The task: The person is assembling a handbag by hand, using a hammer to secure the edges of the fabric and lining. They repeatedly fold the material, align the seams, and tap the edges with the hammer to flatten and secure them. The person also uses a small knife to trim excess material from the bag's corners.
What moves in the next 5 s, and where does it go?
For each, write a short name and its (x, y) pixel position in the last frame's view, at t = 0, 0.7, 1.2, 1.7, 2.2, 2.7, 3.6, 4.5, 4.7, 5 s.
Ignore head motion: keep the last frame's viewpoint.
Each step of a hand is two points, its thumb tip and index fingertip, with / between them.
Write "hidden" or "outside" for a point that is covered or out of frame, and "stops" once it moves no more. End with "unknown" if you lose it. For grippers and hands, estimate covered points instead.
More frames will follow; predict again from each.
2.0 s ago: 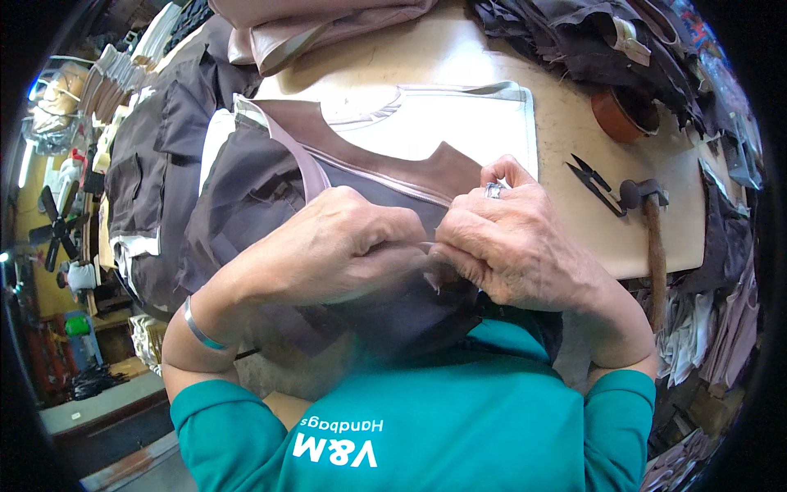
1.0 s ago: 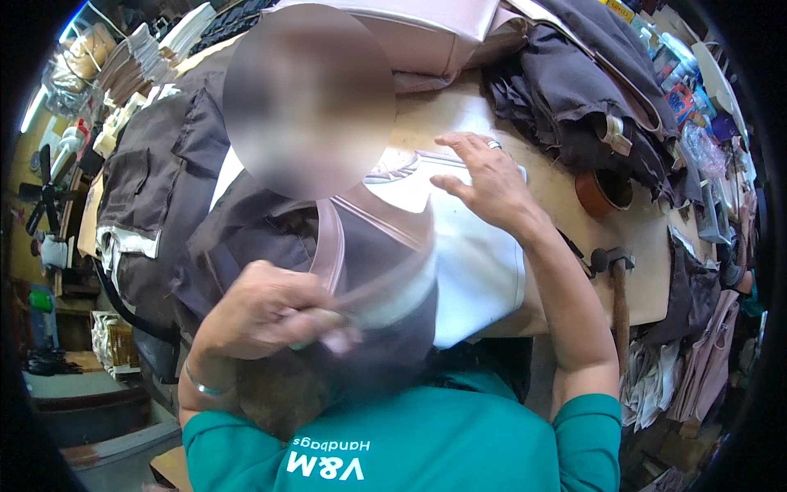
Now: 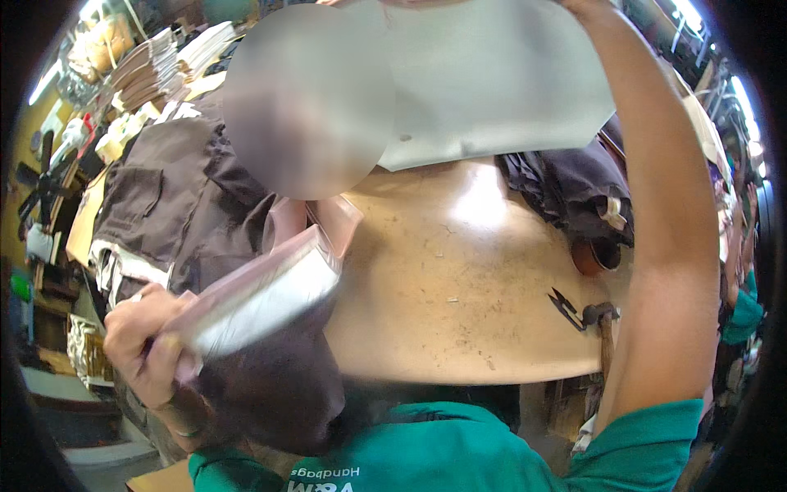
dark bag lining with pink leather trim: (271, 326) (360, 304) (386, 335) (402, 322) (398, 314) (395, 315) (456, 303) (415, 343) (424, 342) (492, 348)
white inside-out bag shell: (461, 86) (460, 148) stops
wooden-handled hammer: (606, 338) (606, 338) (606, 338) (605, 324) (555, 308) (554, 346) (614, 340) stops
left hand: (171, 334)/(184, 323) (257, 180)/(262, 171) (473, 359)/(477, 332) (494, 321)/(502, 268) (477, 341)/(496, 261) (475, 342)/(495, 262) (363, 203)/(379, 182) (388, 343)/(415, 274) (453, 351)/(456, 317) (446, 365)/(438, 323)
right hand: outside (425, 228)/(426, 219) (495, 334)/(491, 324) (600, 338)/(613, 329) (552, 316)/(558, 289) (547, 355)/(547, 347) (351, 385)/(343, 334) (534, 329)/(506, 305) (533, 282)/(523, 255) (599, 297)/(597, 286)

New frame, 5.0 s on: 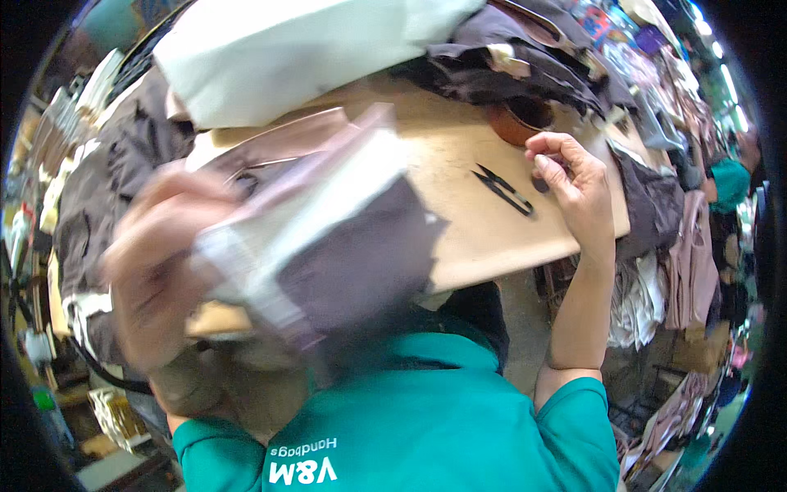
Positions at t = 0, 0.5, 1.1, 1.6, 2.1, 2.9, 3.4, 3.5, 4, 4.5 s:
dark bag lining with pink leather trim: (326, 240) (347, 235) (356, 232) (356, 231) (358, 230) (359, 233) (363, 227) (347, 230) (326, 228) (320, 228)
black thread snips: (504, 191) (512, 195) (490, 242) (484, 257) (478, 259) (468, 235) (517, 285) (510, 234) (520, 196) (520, 196)
small white triangular scrap: hidden hidden hidden hidden hidden hidden (496, 284) (493, 229) hidden hidden
left hand: (244, 274)/(236, 226) (426, 250)/(407, 225) (449, 221)/(446, 212) (449, 232)/(446, 221) (450, 229)/(450, 223) (452, 243)/(445, 245) (351, 227)/(342, 213) (351, 239)/(349, 233) (366, 251)/(365, 222) (360, 269)/(350, 229)
right hand: (538, 161)/(532, 148) (499, 201)/(502, 191) (506, 212)/(458, 227) (483, 222)/(455, 238) (477, 219)/(450, 236) (474, 218)/(448, 238) (502, 302)/(511, 260) (503, 249)/(507, 219) (373, 280)/(391, 245) (369, 290)/(379, 244)

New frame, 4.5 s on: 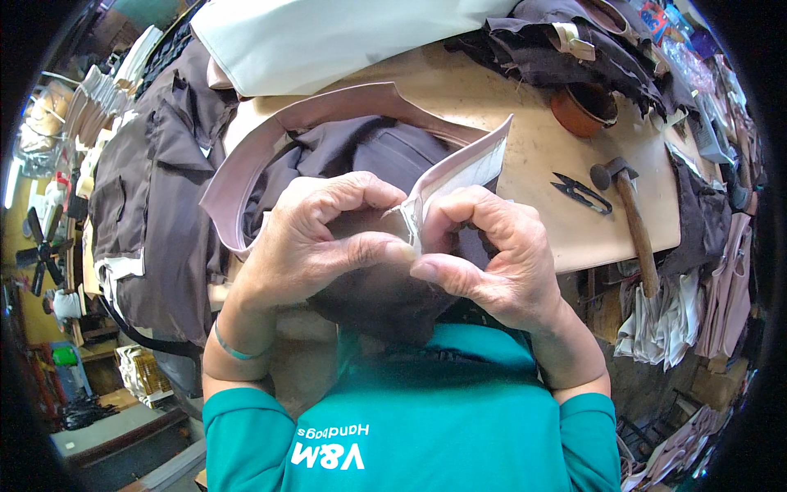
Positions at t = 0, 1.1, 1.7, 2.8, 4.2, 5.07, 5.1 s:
dark bag lining with pink leather trim: (363, 207) (368, 198) (371, 196) (325, 200) (311, 183) (325, 182) (325, 183)
left hand: (404, 256)/(396, 210) (408, 257)/(400, 227) (417, 233)/(389, 199) (373, 216)/(366, 217) (368, 172)/(370, 175) (371, 166)/(372, 170) (371, 164)/(373, 168)
right hand: (411, 280)/(426, 230) (437, 235)/(425, 241) (411, 236)/(415, 210) (393, 197)/(388, 179) (375, 153)/(375, 139) (387, 157)/(379, 144) (390, 157)/(381, 143)

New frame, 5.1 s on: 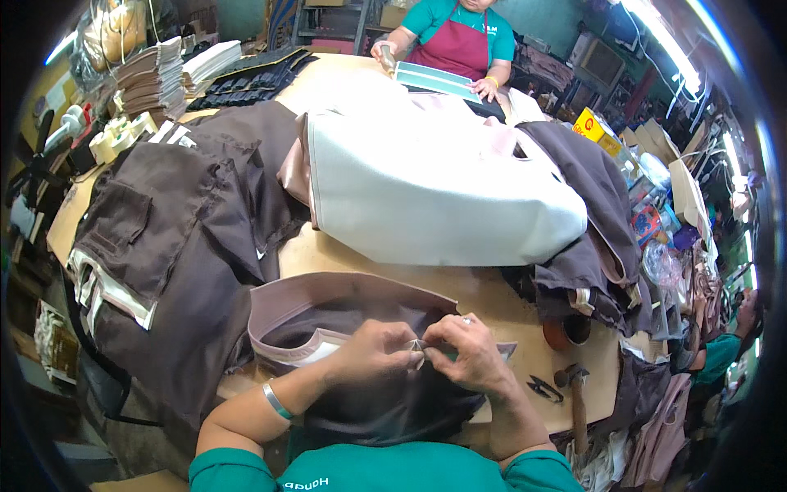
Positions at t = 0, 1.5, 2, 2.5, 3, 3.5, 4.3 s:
dark bag lining with pink leather trim: (375, 354) (409, 366) (396, 366) (401, 366) (403, 363) (397, 363) (395, 366)
left hand: (420, 357)/(416, 357) (433, 376)/(422, 363) (422, 380)/(414, 372) (439, 371)/(424, 369) (445, 354)/(429, 370) (427, 389)/(414, 378) (398, 360)/(411, 348)
right hand: (431, 352)/(431, 343) (453, 345)/(461, 340) (453, 348)/(455, 341) (451, 351)/(455, 346) stops

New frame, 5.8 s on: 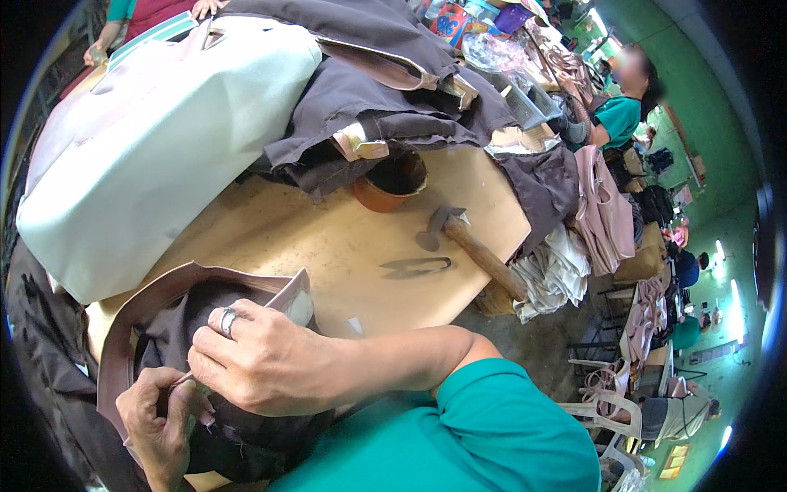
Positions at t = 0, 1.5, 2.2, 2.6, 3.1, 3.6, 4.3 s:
dark bag lining with pink leather trim: (209, 369) (197, 392) (200, 392) (203, 391) stops
left hand: (183, 380)/(184, 386) (223, 394)/(219, 390) (225, 395)/(209, 385) (219, 391)/(215, 387) (227, 387)/(222, 364) (230, 393)/(227, 378) (227, 380)/(223, 377)
right hand: (222, 379)/(212, 355) (217, 378)/(229, 367) (232, 377)/(231, 366) (233, 382)/(229, 371) (254, 370)/(236, 361) (248, 365)/(251, 347) (245, 370)/(251, 358)

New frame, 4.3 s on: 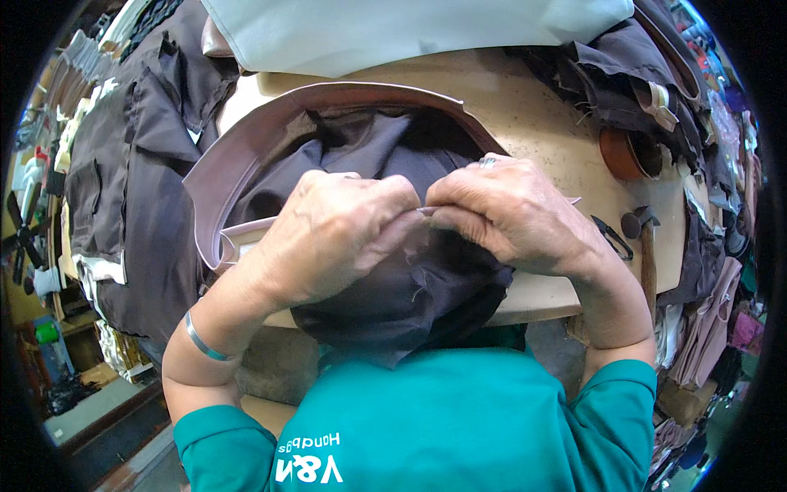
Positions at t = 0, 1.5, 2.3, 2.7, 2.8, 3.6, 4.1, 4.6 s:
dark bag lining with pink leather trim: (375, 215) (434, 98) (370, 139) (370, 149) (373, 152) (363, 156) (367, 152) (370, 143)
wooden-handled hammer: (647, 256) (647, 256) (611, 210) (592, 192) (574, 214) (537, 288) (551, 202) (611, 240)
left hand: (410, 220)/(404, 214) (527, 113)/(557, 120) (485, 188)/(497, 139) (485, 186)/(494, 146) (486, 187)/(492, 150) (480, 186)/(476, 170) (469, 167)/(499, 129) (457, 271)/(461, 241)
right hand: (443, 221)/(458, 213) (497, 197)/(497, 184) (603, 226)/(615, 200) (573, 209)/(580, 169) (567, 223)/(572, 185) (547, 279)/(532, 232) (545, 216)/(547, 186) (603, 232)/(614, 217)

